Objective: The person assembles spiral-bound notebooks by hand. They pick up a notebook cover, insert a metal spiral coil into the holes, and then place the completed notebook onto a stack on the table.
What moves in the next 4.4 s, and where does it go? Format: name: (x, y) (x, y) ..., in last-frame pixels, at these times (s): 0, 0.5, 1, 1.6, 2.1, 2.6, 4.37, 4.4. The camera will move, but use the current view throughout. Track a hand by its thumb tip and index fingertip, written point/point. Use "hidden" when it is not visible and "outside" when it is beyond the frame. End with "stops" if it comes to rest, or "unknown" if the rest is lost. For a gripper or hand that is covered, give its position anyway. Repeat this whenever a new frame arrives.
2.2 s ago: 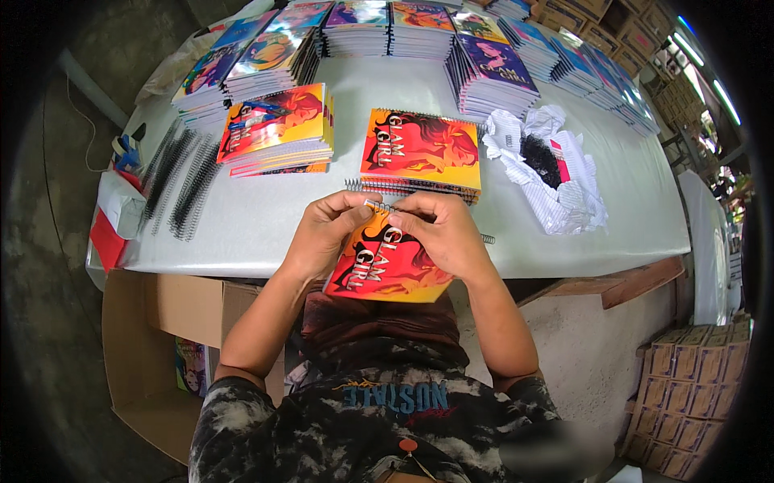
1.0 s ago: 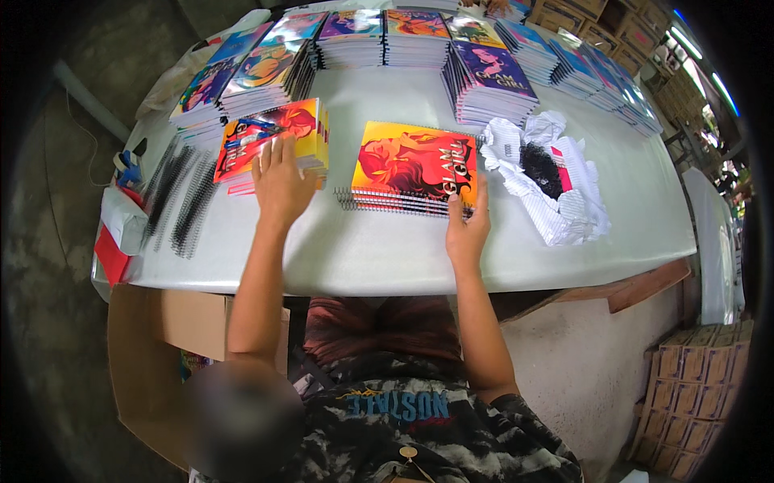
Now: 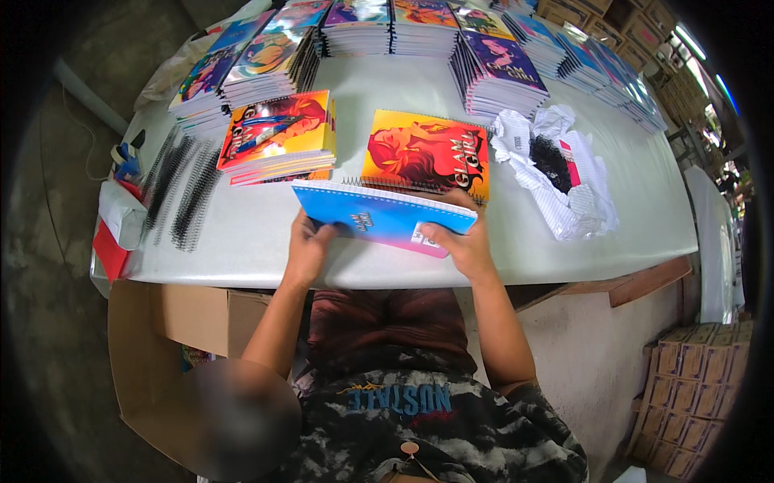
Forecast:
red and yellow Glam Girl notebook: (382, 217) (378, 223) (380, 222) (378, 231) (388, 217) (389, 220) (360, 279) (364, 277)
black metal spiral coil: hidden hidden (198, 187) (311, 237) (258, 191) (262, 185) (248, 233) (253, 227)
left hand: (332, 229)/(333, 203) (204, 216)/(193, 208) (190, 185)/(205, 182) (312, 244)/(312, 197) (291, 191)/(292, 199) (287, 172)/(286, 183) (296, 263)/(203, 183) (291, 250)/(198, 169)
right hand: (423, 225)/(426, 205) (425, 230)/(422, 203) (429, 225)/(434, 208) (416, 234)/(416, 211) (428, 222)/(429, 202) (431, 226)/(425, 207) (391, 288)/(383, 267) (389, 287)/(381, 268)

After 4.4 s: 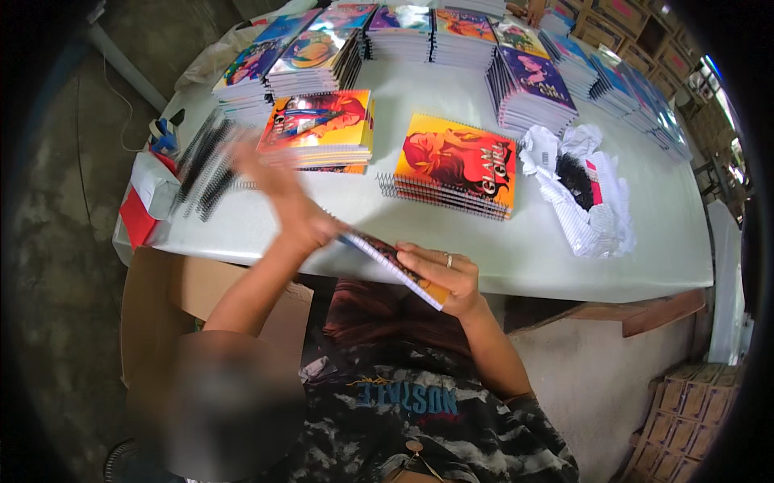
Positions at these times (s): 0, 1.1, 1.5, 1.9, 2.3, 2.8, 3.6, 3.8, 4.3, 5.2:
red and yellow Glam Girl notebook: (387, 261) (378, 247) (401, 237) (402, 234) (402, 234) (397, 244) (396, 255) (386, 234) (393, 260) (396, 245)
black metal spiral coil: (290, 199) (309, 203) (324, 179) (326, 174) (328, 174) (319, 182) (339, 213) (343, 197) (356, 223) (363, 214)
left hand: (324, 223)/(243, 142) (376, 191)/(342, 202) (388, 168)/(367, 170) (385, 154)/(373, 152) (385, 154)/(378, 142) (388, 237)/(347, 155) (396, 285)/(370, 225) (395, 320)/(400, 249) (397, 260)/(344, 159) (427, 302)/(416, 220)
right hand: (409, 275)/(404, 254) (415, 261)/(406, 240) (429, 239)/(428, 216) (431, 235)/(431, 218) (433, 236)/(430, 220) (426, 254)/(420, 231) (411, 264)/(403, 242) (412, 258)/(410, 232) (402, 265)/(393, 241) (390, 269)/(391, 233)

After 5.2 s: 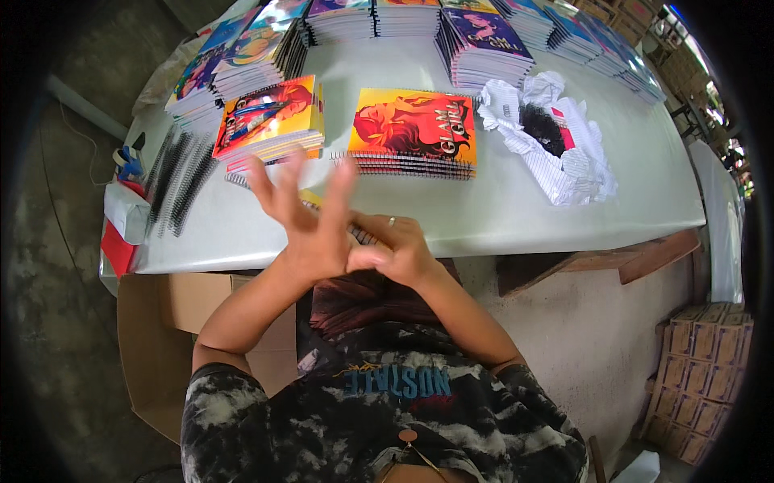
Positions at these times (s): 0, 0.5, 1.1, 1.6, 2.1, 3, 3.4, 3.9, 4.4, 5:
red and yellow Glam Girl notebook: (353, 229) (378, 245) (386, 240) (419, 120) (411, 123) stops
red and yellow Glam Girl notebook: (266, 115) (266, 115) (266, 115) (266, 115) (266, 115) (368, 182) (365, 214) (367, 213) (382, 200) (385, 199)
black metal spiral coil: (308, 203) (386, 184) (415, 200) (421, 88) stops
left hand: (398, 282)/(366, 200) (328, 201)/(334, 187) (365, 190)/(366, 171) (359, 111)/(348, 111) (349, 125)/(344, 134) (270, 205)/(254, 174) (307, 222)/(297, 201) (272, 218)/(267, 195) (197, 202)/(187, 201) (233, 194)/(235, 176)
right hand: (357, 255)/(349, 218) (382, 226)/(381, 169) (390, 207)/(401, 189) (478, 141)/(478, 131) (455, 139)/(468, 136) (422, 178)/(423, 159) (408, 206)/(428, 193) (404, 218)/(399, 201) (421, 206)/(420, 179) (426, 202)/(424, 180)

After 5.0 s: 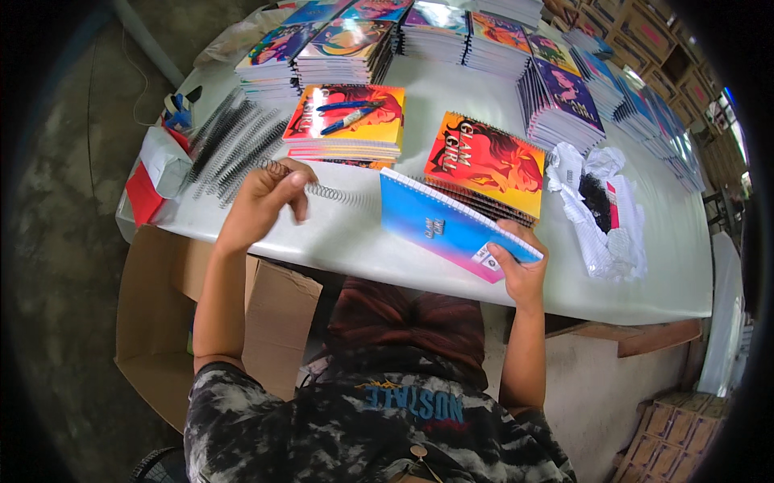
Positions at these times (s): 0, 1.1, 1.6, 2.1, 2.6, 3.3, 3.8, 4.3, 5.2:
red and yellow Glam Girl notebook: (450, 229) (441, 231) (435, 238) (411, 258) (416, 257) (407, 257) (416, 243) (426, 243) (405, 268)
black metal spiral coil: (308, 187) (327, 163) (333, 177) (319, 183) (337, 188) (328, 198) (359, 186) (378, 183) (350, 216)
left hand: (307, 181)/(311, 162) (368, 188)/(376, 162) (363, 204)/(381, 168) (373, 227)/(310, 140) (377, 272)/(334, 188) (405, 247)/(349, 166) (398, 308)/(388, 235) (433, 171)/(401, 176) (409, 313)/(405, 229)
right hand: (491, 245)/(497, 224) (480, 252)/(479, 232) (474, 261)/(469, 236) (443, 281)/(442, 257) (449, 277)/(453, 252) (437, 284)/(438, 259) (453, 269)/(456, 247) (461, 248)/(460, 238) (432, 283)/(429, 261)

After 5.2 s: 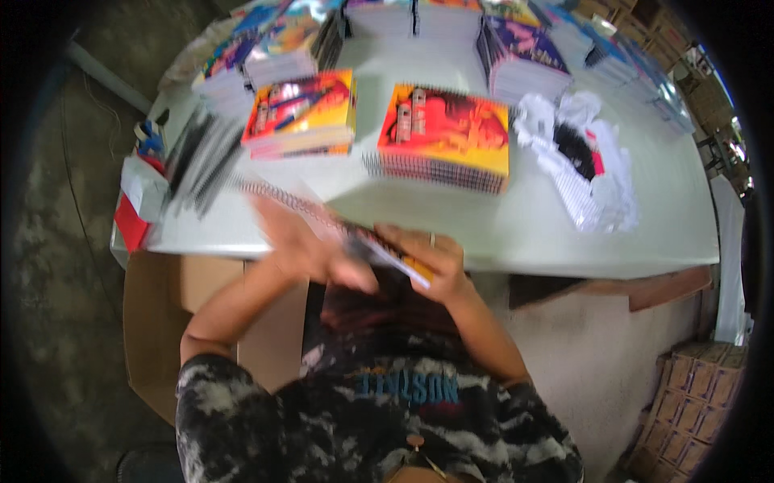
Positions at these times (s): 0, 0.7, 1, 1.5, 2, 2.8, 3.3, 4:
red and yellow Glam Girl notebook: (375, 248) (375, 249) (376, 247) (371, 244) (349, 242) (434, 291) (415, 248) (418, 261)
black metal spiral coil: (302, 205) (322, 212) (330, 218) (325, 198) (341, 224) (465, 228) (450, 221) (455, 247)
left hand: (381, 293)/(356, 207) (377, 264)/(292, 158) (392, 275)/(350, 173) (384, 298)/(360, 243) (361, 278)/(299, 185) (377, 208)/(387, 206) (406, 212)/(411, 202) (402, 234)/(401, 222)
right hand: (396, 258)/(385, 236) (385, 254)/(376, 226) (386, 247)/(376, 223) (374, 248)/(368, 213) (354, 251)/(341, 212) (420, 230)/(420, 194) (423, 222)/(430, 211) (416, 238)/(425, 228)

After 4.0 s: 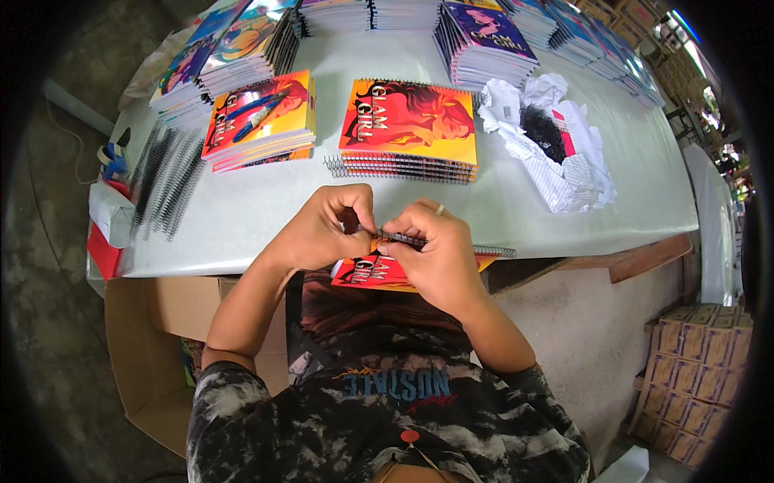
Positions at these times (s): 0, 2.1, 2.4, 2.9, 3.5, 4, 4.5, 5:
red and yellow Glam Girl notebook: (393, 263) (413, 121) stops
red and yellow Glam Girl notebook: (258, 112) (258, 112) (257, 101) (352, 202) (374, 200) (375, 200) (379, 194) (376, 192)
black metal spiral coil: (429, 245) (405, 159) stops
black metal spiral coil: hidden hidden hidden hidden hidden (185, 182) (215, 200) (208, 178)
left hand: (373, 238)/(371, 225) (293, 164)/(283, 118) (251, 111)/(253, 102) (279, 214)/(272, 174) (178, 215)/(170, 206) (179, 198)/(170, 192) (204, 185)/(214, 182) (269, 158)/(276, 189)
right hand: (388, 240)/(397, 229) (482, 167)/(515, 155) (453, 182)/(489, 151) (404, 195)/(405, 175) (419, 208)/(415, 185) (422, 214)/(419, 190) (423, 204)/(421, 178) (422, 203)/(416, 182)

